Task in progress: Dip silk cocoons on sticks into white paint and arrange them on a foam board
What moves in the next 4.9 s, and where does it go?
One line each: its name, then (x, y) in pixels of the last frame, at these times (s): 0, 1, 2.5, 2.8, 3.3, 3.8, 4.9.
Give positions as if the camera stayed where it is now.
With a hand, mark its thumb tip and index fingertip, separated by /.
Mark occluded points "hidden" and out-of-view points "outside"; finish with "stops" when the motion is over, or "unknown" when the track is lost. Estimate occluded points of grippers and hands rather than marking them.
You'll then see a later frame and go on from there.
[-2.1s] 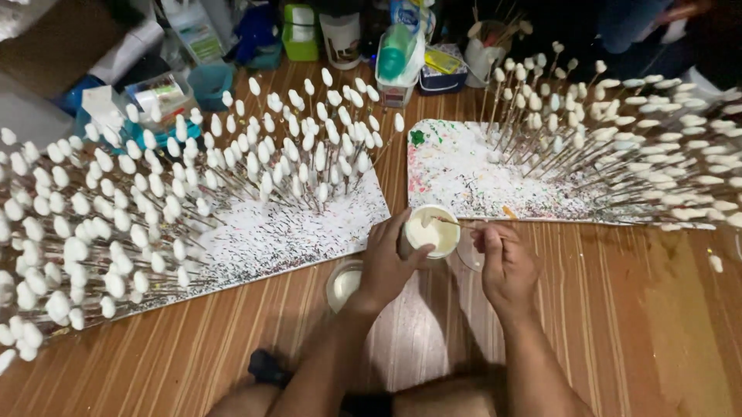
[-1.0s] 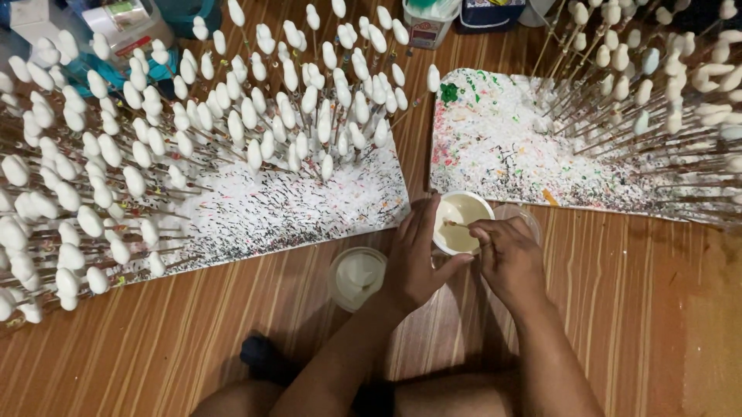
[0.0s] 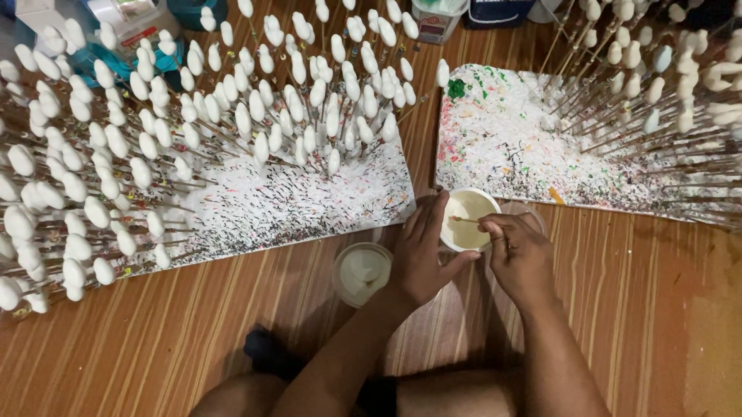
cocoon on a stick: (473, 221) (489, 251) (492, 232) (511, 229) (505, 231) (526, 237) (488, 236)
left hand: (479, 254)/(445, 195) (482, 248)/(490, 246) (456, 237)/(443, 193) (458, 234)/(444, 194) (461, 238)/(447, 193) (461, 239)/(447, 196) (456, 235)/(442, 195)
right hand: (488, 222)/(482, 230) (512, 310)/(509, 286) (499, 264)/(493, 237) (517, 262)/(516, 234) (513, 264)/(508, 239) (525, 269)/(528, 247) (502, 265)/(490, 239)

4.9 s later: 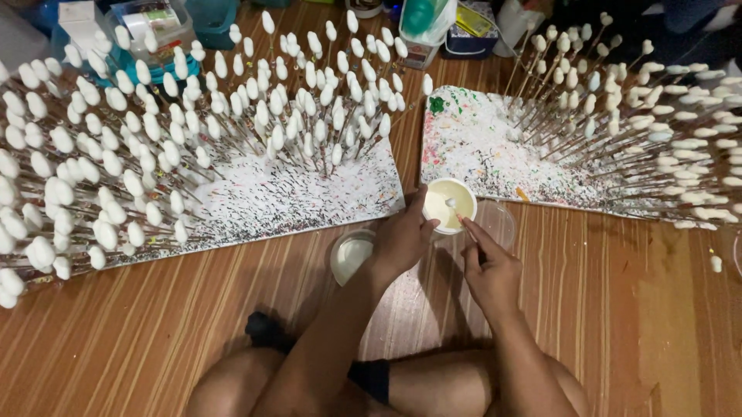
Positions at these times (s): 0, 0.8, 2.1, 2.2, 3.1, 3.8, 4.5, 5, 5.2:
cocoon on a stick: (461, 219) (460, 248) (356, 279) (356, 279) (374, 273) (374, 269) (393, 276) (370, 270) (380, 271)
left hand: (434, 219)/(422, 186) (369, 254)/(363, 209) (327, 276)/(324, 263) (330, 275)/(325, 274) (314, 269)/(314, 266) (286, 280)/(288, 283) (314, 260)/(307, 267) (313, 263)/(305, 264) (311, 264)/(303, 262)
right hand: (472, 245)/(462, 221) (464, 260)/(465, 249) (376, 282)/(370, 278) (376, 282)/(369, 279) (392, 283)/(388, 272) (389, 279)/(382, 270) (405, 281)/(401, 273) (388, 275)/(387, 270) (398, 272)/(394, 267)

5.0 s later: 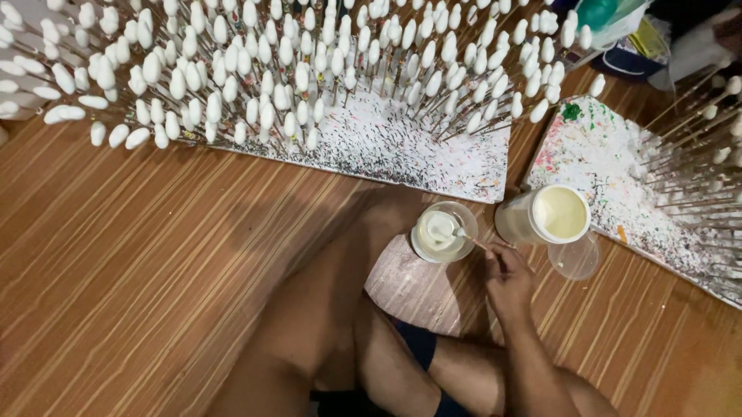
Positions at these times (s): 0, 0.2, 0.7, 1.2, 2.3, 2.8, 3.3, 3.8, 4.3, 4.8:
cocoon on a stick: (478, 243) (492, 248) (497, 234) (515, 153) (487, 123) (485, 122) (488, 117) hidden hidden hidden
left hand: (430, 215)/(414, 214) (429, 216)/(414, 211) (433, 202)/(425, 180) (426, 190)/(428, 146) (417, 171)/(426, 147) (425, 174)/(427, 149) (427, 181)/(428, 146) (525, 226)/(537, 204) (649, 318)/(660, 295) (659, 274)/(679, 250)
right hand: (489, 255)/(489, 251) (505, 257)/(502, 250) (504, 249)/(499, 238) (501, 159)/(500, 159) (484, 131)/(481, 131) (479, 131)/(479, 128) (486, 152)/(496, 135) (642, 313)/(657, 301) (694, 334)/(709, 333) (714, 330)/(730, 336)

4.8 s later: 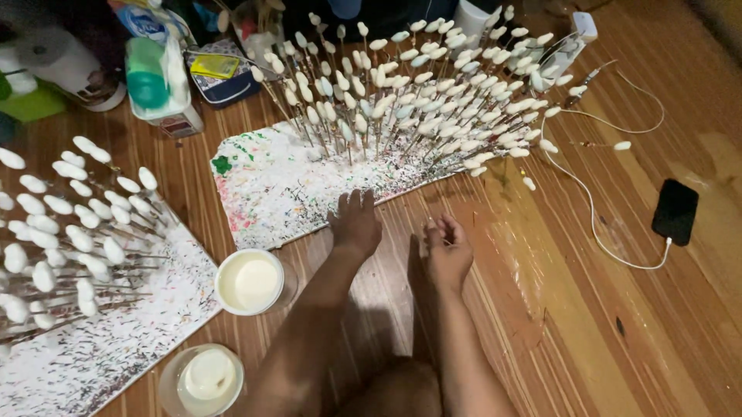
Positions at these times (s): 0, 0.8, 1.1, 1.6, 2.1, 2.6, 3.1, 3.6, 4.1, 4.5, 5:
foam board with green paint spot and cream cocoons: (354, 174) (354, 174) (366, 176) (374, 176) (369, 180) (366, 177) (366, 180) (361, 188) (358, 198) stops
bunch of cocoon sticks: hidden hidden hidden hidden hidden hidden hidden hidden (478, 300) (485, 295) (469, 275)
left hand: (377, 223)/(369, 194) (364, 228)/(373, 206) (364, 239)/(371, 217) (365, 243)/(363, 230) (363, 231)/(367, 211) (364, 227)/(373, 201) (386, 238)/(378, 207) (374, 246)/(364, 219) (381, 262)/(373, 240) (373, 256)/(371, 242) (364, 258)/(367, 248)
right hand: (429, 227)/(442, 217) (429, 232)/(440, 220) (423, 235)/(433, 223) (449, 236)/(453, 227) (447, 232)/(460, 222) (446, 240)/(459, 226) (457, 268)/(477, 252) (484, 319)/(486, 299) (477, 296)/(482, 288) (482, 285)/(477, 274) (465, 271)/(461, 262)

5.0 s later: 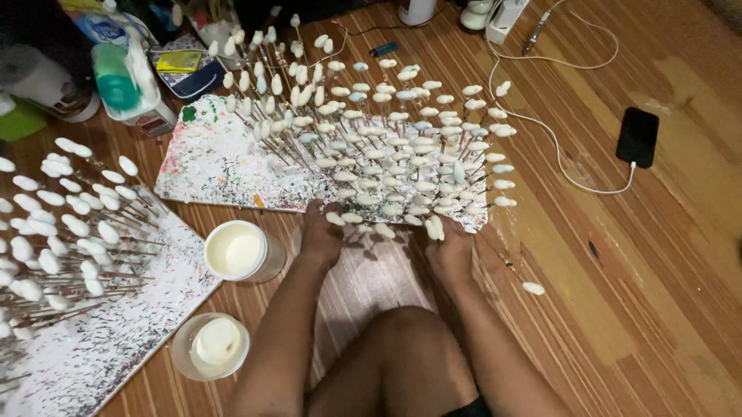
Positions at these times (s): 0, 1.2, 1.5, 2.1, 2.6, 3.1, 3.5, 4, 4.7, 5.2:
bunch of cocoon sticks: (436, 231) (400, 253) (374, 241) (385, 241) (400, 265) (371, 321) (321, 362) (317, 314) (308, 289) (292, 313)
small bunch of cocoon sticks: hidden (353, 216) (356, 216) (361, 221) (324, 207) (293, 298) (277, 354) (292, 327) (290, 327) (264, 346)
left hand: (338, 228)/(340, 218) (363, 218)/(358, 211) (357, 208)/(331, 208) (314, 202)/(335, 209) (333, 215)/(340, 202) (289, 313)/(305, 270) (261, 401)/(271, 376) (285, 368)/(274, 354) (289, 352)/(271, 350) (269, 346)/(260, 326)
right hand: (432, 227)/(427, 219) (406, 234)/(407, 219) (396, 232)/(391, 202) (388, 234)/(385, 203) (398, 250)/(386, 226) (367, 287)/(353, 269) (350, 312)/(323, 294) (344, 300)/(332, 280) (335, 278)/(341, 271) (322, 311)/(318, 294)

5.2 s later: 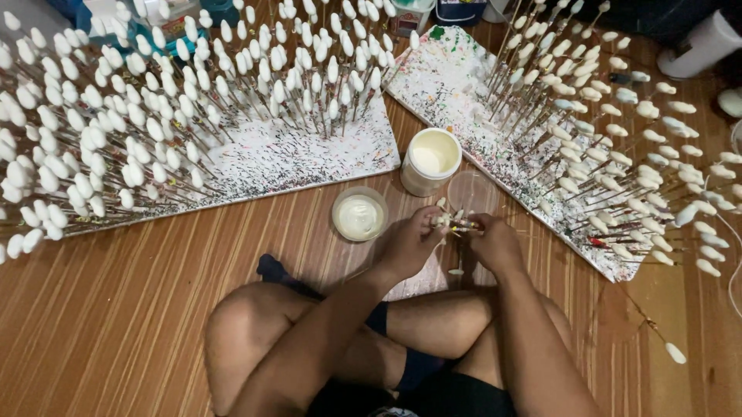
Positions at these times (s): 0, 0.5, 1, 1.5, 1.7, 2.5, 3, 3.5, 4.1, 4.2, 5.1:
bunch of cocoon sticks: (461, 222) (464, 232) (463, 234) (441, 237) (439, 235) (445, 244) stops
cocoon on a yellow-banded stick: (458, 229) (454, 231) (444, 245) (430, 251) (432, 246) (434, 236) (468, 210) (477, 199) (393, 210) (390, 208) (391, 198)
left hand: (445, 231)/(439, 214) (440, 234)/(437, 213) (429, 252)/(426, 241) (420, 254)/(419, 244) (424, 244)/(421, 239) (427, 225)/(425, 229) (417, 229)/(413, 227) (409, 238)/(404, 231) (318, 221)/(319, 231) (324, 222)/(321, 222) (328, 209)/(331, 207)
right hand: (472, 239)/(470, 226) (474, 222)/(471, 219) (475, 225)/(474, 221) (438, 210)/(434, 207) (446, 219)/(441, 209) (446, 242)/(442, 236) (470, 219)/(468, 211) (476, 203)/(478, 196) (381, 220)/(384, 217) (381, 223)/(379, 218) (383, 212)/(384, 203)

